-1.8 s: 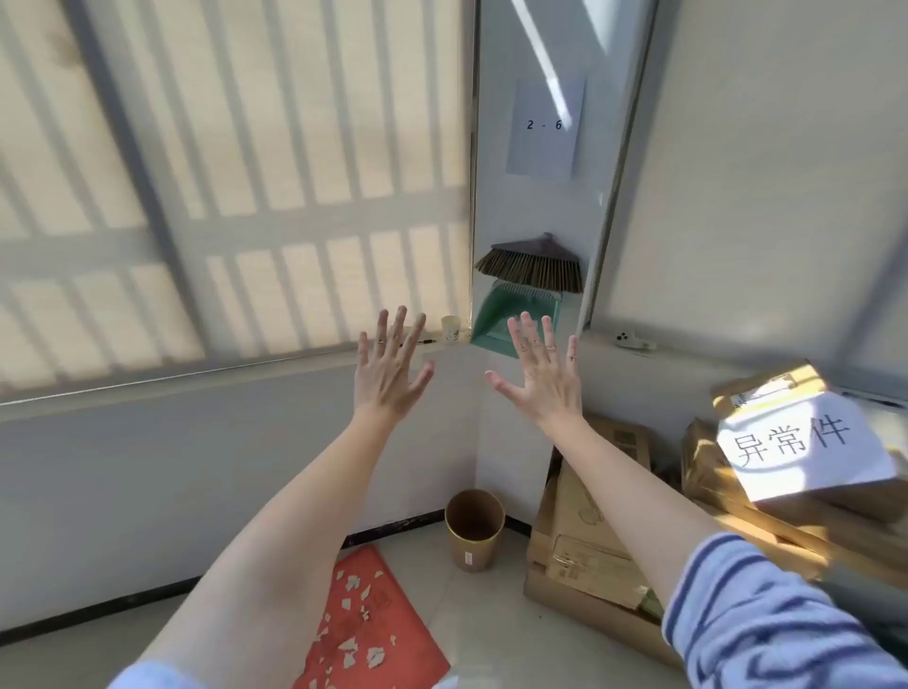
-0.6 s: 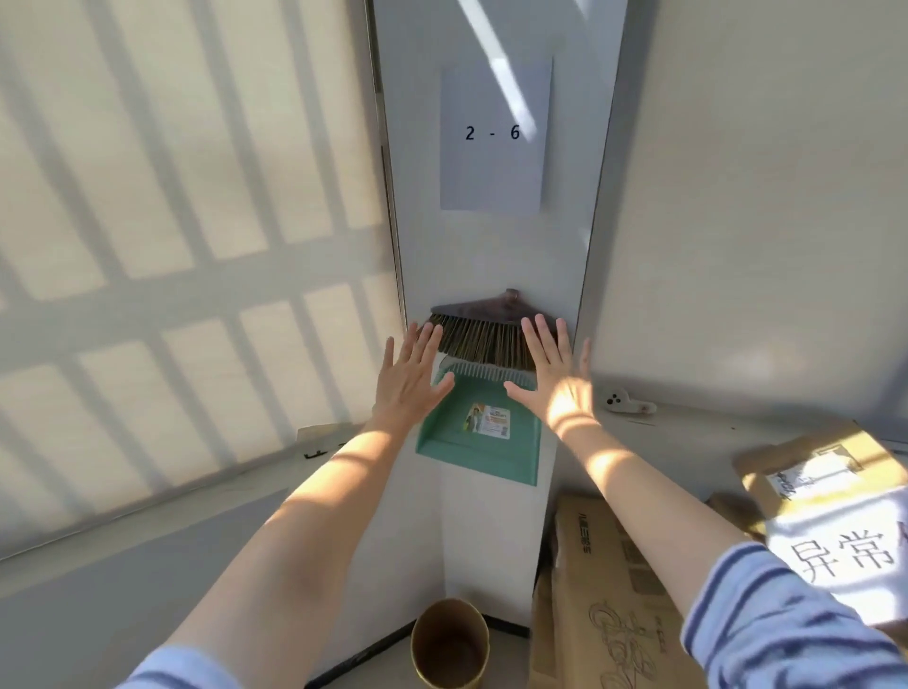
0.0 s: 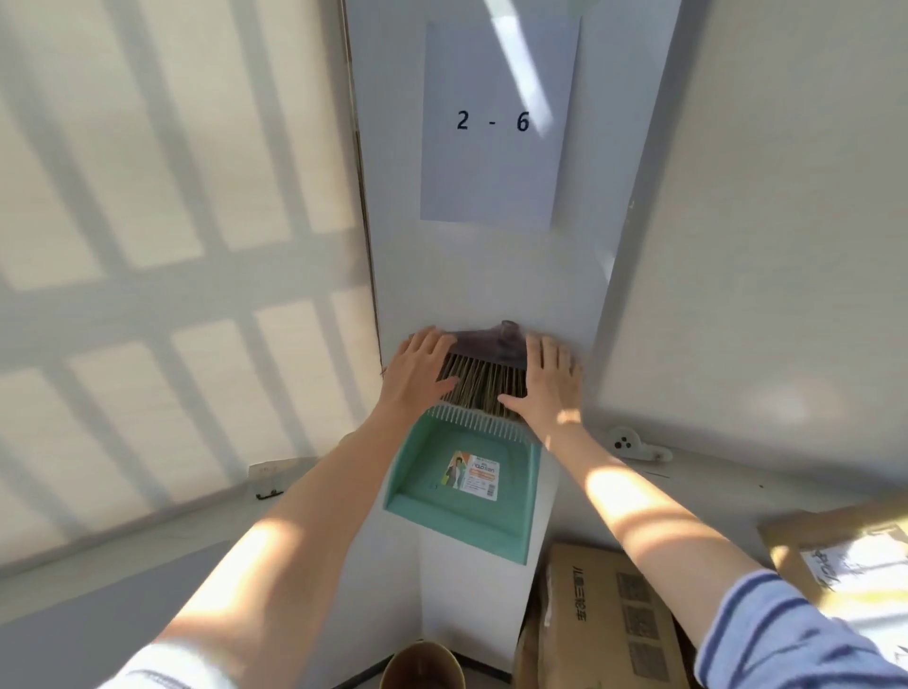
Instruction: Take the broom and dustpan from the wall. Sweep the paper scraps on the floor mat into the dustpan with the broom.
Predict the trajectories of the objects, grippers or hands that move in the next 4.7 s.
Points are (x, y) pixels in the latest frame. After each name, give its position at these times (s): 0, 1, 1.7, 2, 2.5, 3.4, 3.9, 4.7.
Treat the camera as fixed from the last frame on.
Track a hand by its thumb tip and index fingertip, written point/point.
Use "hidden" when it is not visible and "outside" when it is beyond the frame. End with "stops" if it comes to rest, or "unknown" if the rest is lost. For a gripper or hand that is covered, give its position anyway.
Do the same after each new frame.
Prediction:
brown bristle broom head: (482, 365) (481, 366) (486, 361) (485, 375) (568, 379) (558, 376) (514, 379) (270, 537)
green dustpan with gray rim: (465, 476) (465, 476) (465, 476) (465, 476) (465, 476) (484, 472) (436, 485) (92, 680)
left hand: (455, 379)/(449, 341) (460, 363)/(449, 330) (460, 362)/(455, 331) (466, 380)/(457, 330) (461, 439)/(462, 385) (489, 428)/(488, 385) (415, 447)/(389, 421) outside
right hand: (499, 401)/(531, 340) (497, 400)/(533, 344) (496, 379)/(512, 336) (498, 391)/(517, 363) (583, 396)/(608, 380) (576, 394)/(598, 385) (526, 402)/(553, 401) (267, 575)/(305, 529)

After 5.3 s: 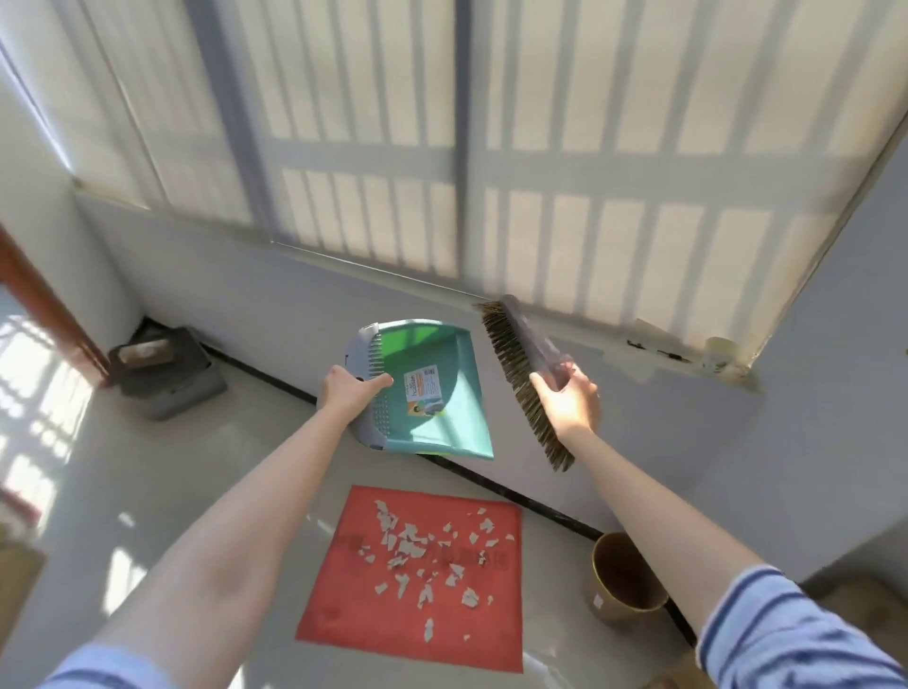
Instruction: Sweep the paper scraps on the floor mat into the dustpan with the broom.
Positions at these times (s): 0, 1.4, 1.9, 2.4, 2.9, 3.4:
brown bristle broom head: (531, 367) (392, 439) (402, 471) (413, 531) (408, 561) (481, 577)
green dustpan with gray rim: (420, 388) (301, 467) (335, 491) (364, 534) (371, 557) (357, 563)
left hand: (391, 377)/(355, 384) (272, 459)/(244, 459) (310, 481)/(287, 487) (344, 534)/(339, 533) (353, 560)/(348, 555) (339, 570)/(326, 565)
right hand: (534, 371)/(555, 371) (392, 444)/(413, 452) (403, 475)/(429, 474) (412, 535)/(430, 532) (408, 570)/(420, 564) (480, 589)/(487, 589)

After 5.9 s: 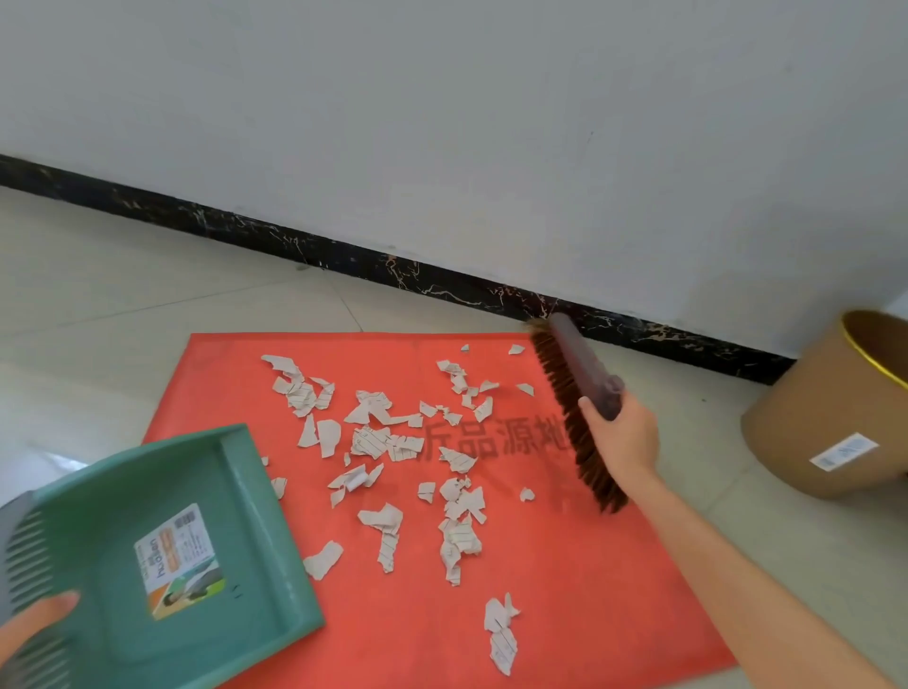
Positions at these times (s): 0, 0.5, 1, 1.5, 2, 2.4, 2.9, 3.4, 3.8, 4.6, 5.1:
brown bristle broom head: hidden hidden (515, 375) (420, 389) (466, 379) (449, 376) (398, 363) (318, 336) (303, 388) (239, 484) (358, 403)
green dustpan with gray rim: hidden hidden (150, 571) (102, 609) (100, 612) (74, 634) (84, 630) (18, 646) outside outside outside
pile of white paper scraps: hidden hidden (385, 449) (364, 453) (365, 461) (358, 464) (341, 477) (359, 469) (347, 475) (362, 509) (361, 508)

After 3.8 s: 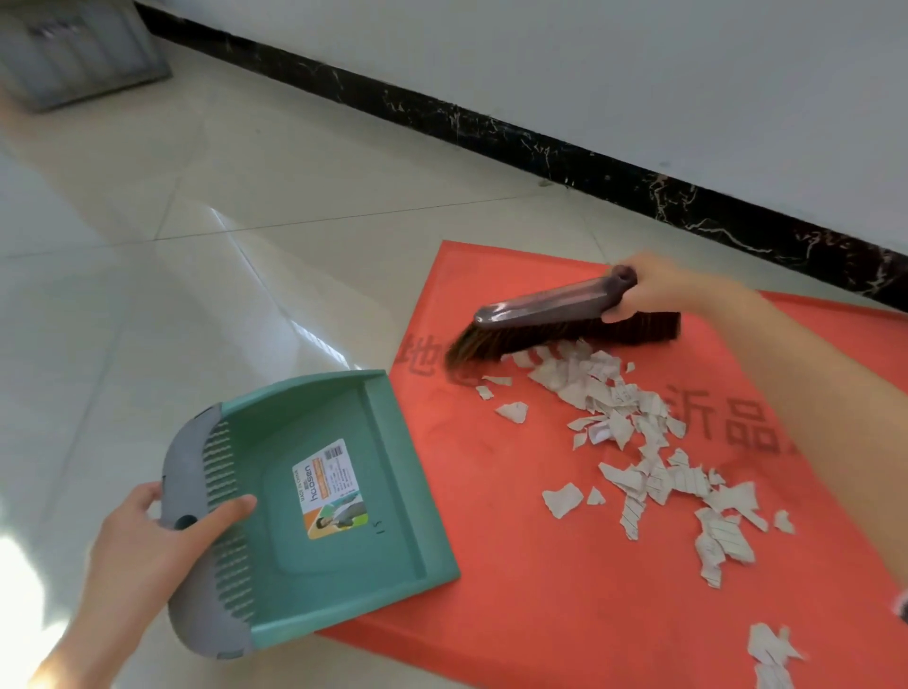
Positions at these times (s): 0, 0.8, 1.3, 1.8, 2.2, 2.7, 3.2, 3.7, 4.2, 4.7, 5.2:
brown bristle broom head: (563, 317) (496, 400) (642, 350) (705, 341) (592, 529) (743, 461) (843, 657) (853, 643) (785, 472) outside (737, 427)
green dustpan with gray rim: (309, 501) (316, 519) (319, 526) (368, 520) (359, 505) (369, 514) (391, 511) (385, 510) (426, 537) (453, 525) (459, 518)
pile of white paper scraps: (627, 429) (649, 469) (658, 466) (665, 473) (681, 459) (653, 512) (668, 467) (665, 469) (637, 429) (648, 443) (648, 451)
left hand: (262, 499)/(197, 488) (258, 514)/(194, 498) (265, 521)/(206, 509) (315, 515)/(262, 497) (321, 499)/(251, 496) (328, 515)/(270, 507) (341, 508)/(292, 491) (330, 508)/(280, 488) (386, 530)/(325, 508) (412, 511)/(357, 504) (415, 508)/(360, 500)
right hand: (606, 321)/(607, 304) (560, 379)/(531, 350) (712, 339)/(679, 300) (735, 343)/(748, 337) (609, 539)/(626, 517) (824, 494)/(827, 486) outside/(902, 609) outside (879, 504)/(866, 466) outside (725, 442)/(740, 418)

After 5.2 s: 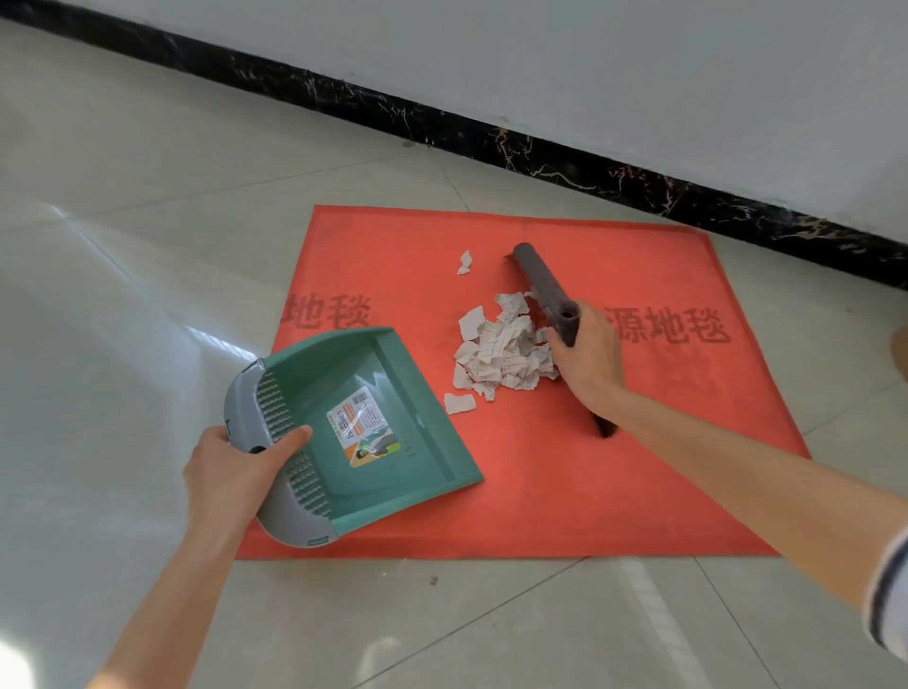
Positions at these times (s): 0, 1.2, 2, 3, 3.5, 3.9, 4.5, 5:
brown bristle broom head: (559, 320) (527, 286) (604, 329) (538, 361) (467, 377) (418, 371) (596, 365) (466, 371)
green dustpan with gray rim: (349, 430) (312, 427) (315, 430) (367, 425) (389, 423) (373, 429) (366, 424) (373, 420)
pile of white paper scraps: (501, 352) (506, 354) (514, 366) (489, 373) (422, 413) (376, 436) (360, 437) (367, 430)
left hand: (307, 426)/(257, 433) (267, 423)/(226, 448) (271, 419)/(238, 443) (324, 413)/(294, 423) (343, 410)/(315, 416) (345, 409)/(316, 415) (326, 411)/(292, 427) (330, 408)/(299, 420)
right hand: (551, 332)/(561, 313) (567, 280)/(555, 261) (596, 334)/(609, 326) (531, 363)/(547, 359) (460, 387)/(478, 387) (420, 377)/(437, 372) (587, 377)/(607, 374) (459, 378)/(476, 378)

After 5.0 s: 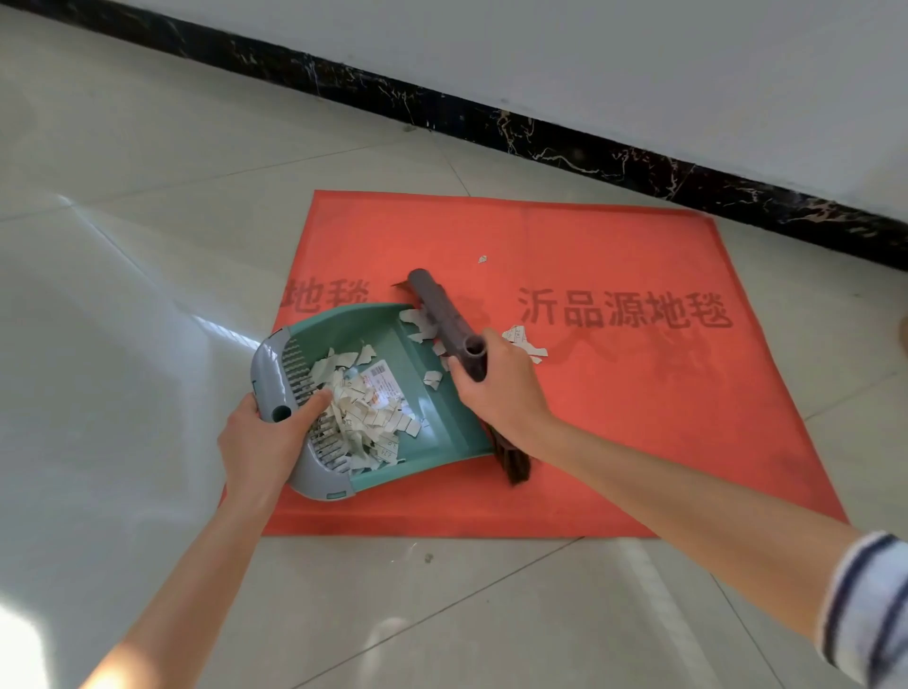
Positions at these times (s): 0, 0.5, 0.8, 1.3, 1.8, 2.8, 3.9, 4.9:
brown bristle broom head: (461, 352) (588, 300) (575, 379) (555, 371) (531, 306) (526, 259) (381, 362) (483, 314)
green dustpan with gray rim: (369, 401) (365, 401) (368, 398) (393, 385) (392, 385) (364, 341) (377, 333) (377, 341)
pile of white paper scraps: (363, 411) (361, 405) (364, 403) (388, 390) (389, 391) (366, 345) hidden (368, 353)
left hand: (326, 389)/(296, 401) (326, 390)/(296, 398) (330, 386)/(301, 393) (359, 373)/(333, 382) (357, 373)/(333, 381) (330, 331)/(300, 353) (332, 351)/(346, 344) (382, 360)/(346, 356)
right hand: (454, 360)/(471, 360) (583, 300)/(602, 291) (566, 391)/(586, 391) (552, 382)/(572, 378) (538, 307)/(557, 308) (527, 252)/(545, 243) (367, 358)/(381, 355) (490, 292)/(506, 300)

